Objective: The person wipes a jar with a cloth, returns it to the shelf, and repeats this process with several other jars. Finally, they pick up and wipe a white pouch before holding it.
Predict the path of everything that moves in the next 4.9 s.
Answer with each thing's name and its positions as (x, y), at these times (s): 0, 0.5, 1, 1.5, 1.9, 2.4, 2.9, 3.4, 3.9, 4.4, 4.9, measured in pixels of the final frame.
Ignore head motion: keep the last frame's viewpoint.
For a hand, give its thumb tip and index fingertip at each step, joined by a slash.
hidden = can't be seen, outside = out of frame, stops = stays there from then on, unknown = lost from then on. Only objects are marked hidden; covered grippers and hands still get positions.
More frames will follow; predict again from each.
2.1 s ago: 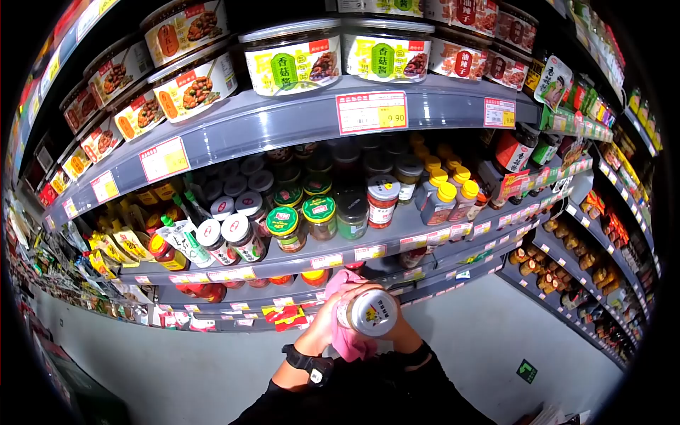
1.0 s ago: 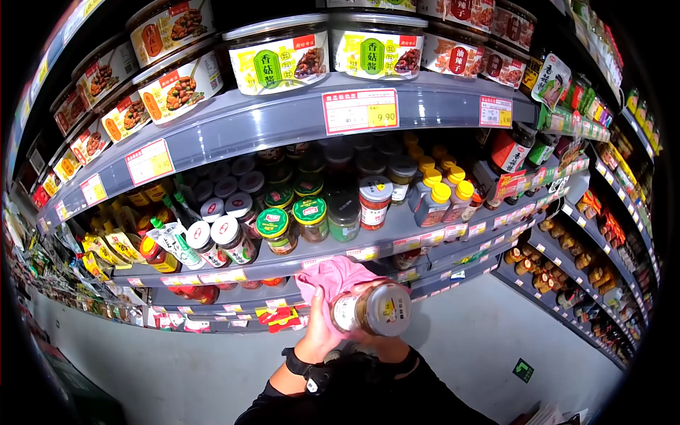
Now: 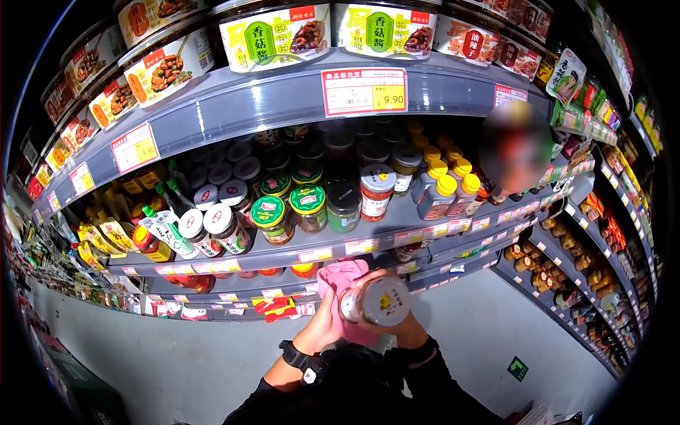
pink cloth: (340, 289) (324, 277) (327, 275) (329, 299) (316, 299) (316, 301) (313, 306) (312, 311) (315, 313) stops
silver-lidded jar of green pickled peppers: (374, 302) (371, 281) (379, 281) (413, 200) (409, 195) (410, 194) (409, 194) (410, 199) (412, 198) stops
left hand: (334, 287)/(355, 281) (348, 294)/(340, 271) (339, 278)/(331, 259) (326, 294)/(322, 272) (314, 297)/(309, 277) (312, 297)/(309, 281) (311, 303)/(309, 289) (309, 308)/(307, 294) (309, 308)/(309, 298) (314, 310)/(316, 298) (314, 311)/(315, 300)
right hand: (355, 321)/(367, 285) (353, 298)/(367, 277) (353, 294)/(382, 268) (395, 212)/(425, 193) (394, 205)/(425, 185) (401, 217)/(421, 202) (407, 223)/(424, 207) (411, 180)/(415, 163) (405, 189)/(410, 164) (384, 199)/(378, 156) (378, 199)/(379, 163)

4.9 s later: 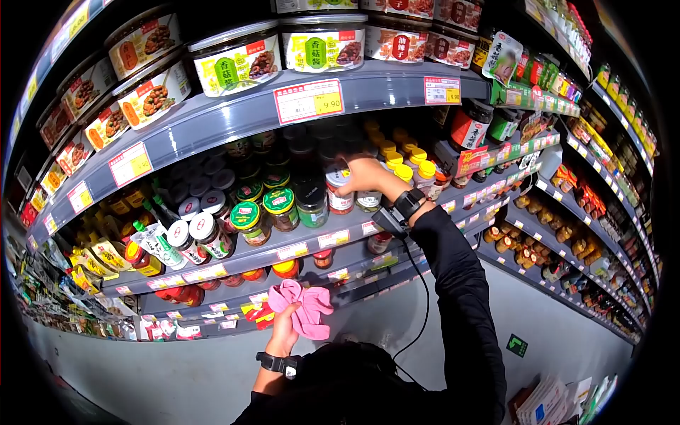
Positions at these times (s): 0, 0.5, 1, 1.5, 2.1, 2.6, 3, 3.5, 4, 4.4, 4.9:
pink cloth: (303, 306) (300, 308) (300, 283) (297, 258) (267, 258) (284, 267) (295, 280) (294, 295) (293, 300) (300, 300) (300, 290)
silver-lidded jar of red chili sauce: (340, 188) (343, 173) (350, 197) (336, 248) (312, 258) (328, 254) (334, 256) (339, 260) (334, 265) stops
left hand: (298, 303)/(297, 293) (295, 306)/(295, 297) (276, 279)/(297, 265) (299, 255)/(319, 242) (263, 257)/(284, 242) (323, 289)/(301, 255) (309, 315)/(293, 266) (277, 310)/(277, 272) (260, 292)/(276, 266) (301, 322)/(293, 303) (328, 306)/(301, 294)
right hand: (341, 193)/(339, 161) (344, 179)/(345, 146) (365, 183)/(362, 154) (344, 236)/(362, 210) (344, 235)/(315, 210) (359, 233)/(338, 205) (357, 231)/(336, 223) (374, 233)/(334, 233) (367, 240)/(326, 241) stops

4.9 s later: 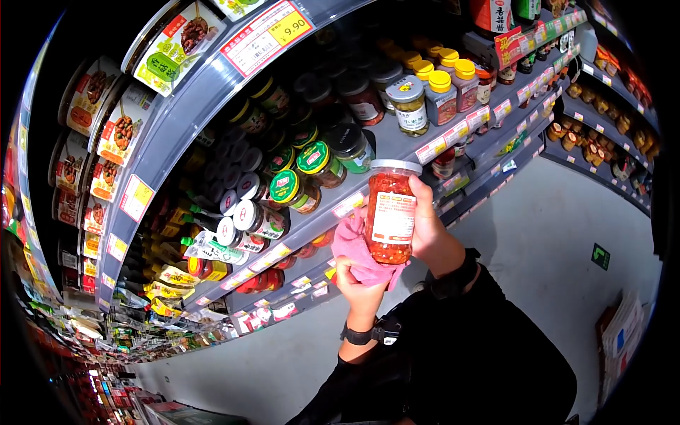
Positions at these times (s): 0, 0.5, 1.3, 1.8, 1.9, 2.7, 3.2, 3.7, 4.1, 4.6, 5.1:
pink cloth: (359, 253) (351, 259) (364, 278) (345, 267) (342, 265) (362, 249) (358, 246) (357, 254) (355, 244) (353, 223) (365, 236)
silver-lidded jar of red chili sauce: (392, 212) (381, 224) (370, 227) (368, 231) (370, 230) (382, 215) (380, 214) (376, 219) (389, 220) (393, 213) (391, 206)
left hand: (396, 262)/(362, 257) (381, 260)/(344, 260) (351, 256)/(353, 231) (335, 245)/(343, 227) (330, 248)/(336, 231) (390, 257)/(352, 227) (392, 252)/(356, 240) (380, 255)/(348, 245) (367, 242)/(347, 234) (364, 218)/(350, 206) (391, 244)/(357, 212)
right hand: (415, 173)/(371, 188) (398, 187)/(363, 202) (377, 202)/(358, 199) (381, 200)/(350, 210) (381, 199)/(352, 207) (384, 201)/(372, 192) (382, 205)/(372, 191) (384, 209)/(369, 192) (403, 192)/(374, 192) (404, 181)/(379, 185) (405, 185)/(392, 172)

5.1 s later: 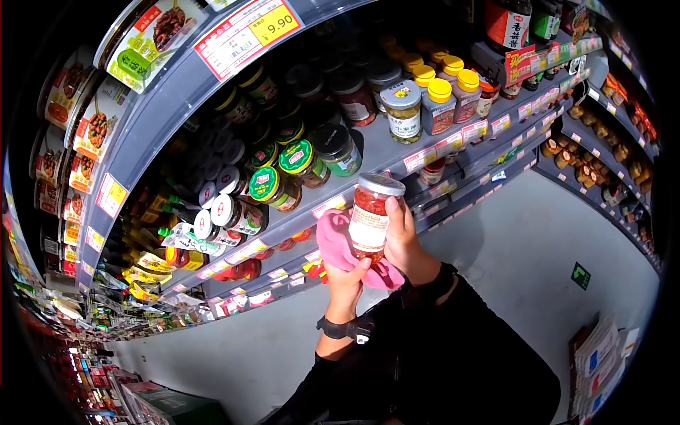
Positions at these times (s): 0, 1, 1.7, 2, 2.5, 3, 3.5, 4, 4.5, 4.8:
pink cloth: (342, 246) (322, 233) (289, 269) (298, 274) (305, 262) (382, 144) (366, 148) (376, 156) (373, 160) (379, 170)
silver-lidded jar of red chili sauce: (372, 218) (354, 250) (370, 135) (365, 133) (416, 145) (480, 182) (476, 187) (475, 187) (467, 189) (469, 189)
left hand: (368, 259)/(336, 219) (326, 235)/(325, 223) (281, 266)/(268, 253) (289, 271)/(278, 258) (290, 267)/(289, 247) (399, 154)/(389, 133) (389, 139)/(382, 126) (388, 148)/(389, 145) (385, 150)/(385, 147) (389, 160)/(398, 156)
right hand: (389, 198)/(377, 182) (347, 268)/(352, 224) (357, 153)/(379, 113) (354, 149)/(375, 110) (405, 152)/(448, 120) (476, 188)/(503, 159) (472, 194)/(494, 165) (469, 194)/(493, 167) (463, 196)/(483, 168) (465, 194)/(485, 168)

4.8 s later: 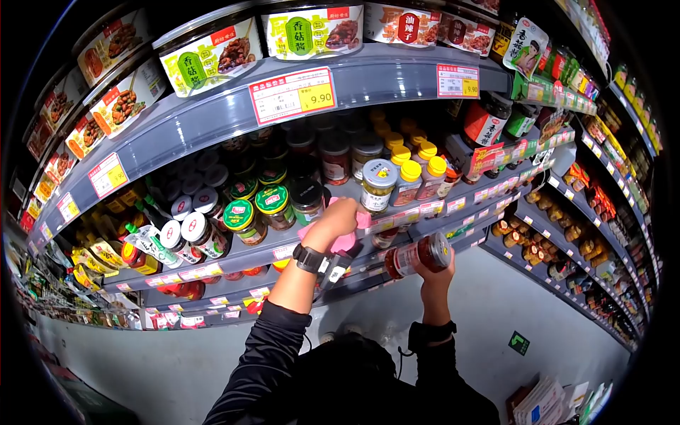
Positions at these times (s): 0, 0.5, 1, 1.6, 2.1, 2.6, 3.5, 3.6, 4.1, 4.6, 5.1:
pink cloth: (342, 227) (341, 233) (260, 307) (268, 313) (271, 309) (272, 308) (287, 308) (288, 310) (292, 313) (270, 316) (221, 320)
silver-lidded jar of red chili sauce: (418, 256) (413, 257) (362, 210) (338, 193) (336, 198) (337, 192) (340, 185) stops
left hand: (353, 220)/(361, 218) (343, 232)/(352, 218) (258, 303)/(254, 281) (263, 311)/(259, 291) (268, 308)/(265, 286) (270, 308)/(268, 287) (284, 307)/(282, 287) (283, 308)/(283, 289) (285, 308)/(282, 291) (265, 312)/(264, 295) (213, 317)/(216, 303)
right hand: (414, 260)/(435, 241) (410, 260)/(430, 241) (345, 216)/(375, 191) (326, 201)/(359, 172) (339, 205)/(362, 170) (343, 197)/(338, 163) (373, 189)/(371, 154) (364, 203)/(365, 171) (303, 227)/(303, 206) (307, 222)/(326, 202) (292, 216)/(322, 194)

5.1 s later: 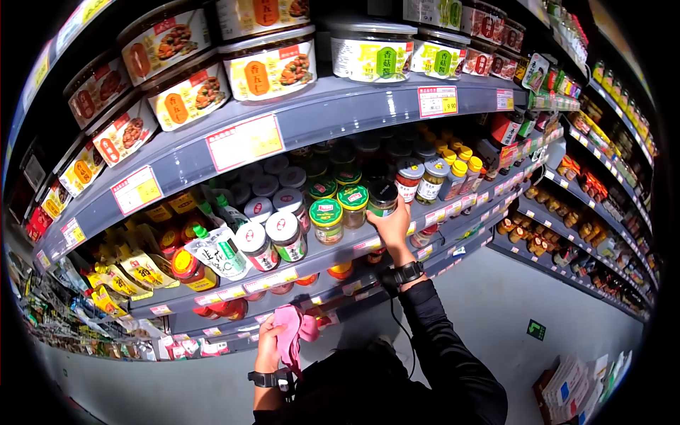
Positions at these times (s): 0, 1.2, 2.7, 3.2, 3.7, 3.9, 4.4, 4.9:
pink cloth: (293, 329) (363, 282) (324, 252) (345, 256) hidden hidden hidden (398, 247)
black-lidded jar with green label: (382, 199) hidden (358, 267) (370, 272) hidden hidden hidden (414, 271)
left hand: (285, 327)/(286, 312) (364, 284)/(376, 267) (338, 256)/(335, 237) (359, 264)/(367, 232) (464, 247)/(461, 241) (472, 248)/(467, 242) (472, 256)/(463, 250) (413, 246)/(417, 235)
right hand: (369, 212)/(394, 192) (352, 298)/(354, 260) (353, 297)/(369, 253) (365, 298)/(383, 254) (439, 276)/(422, 258) (450, 286)/(434, 269) (453, 294)/(441, 275) (410, 284)/(423, 248)

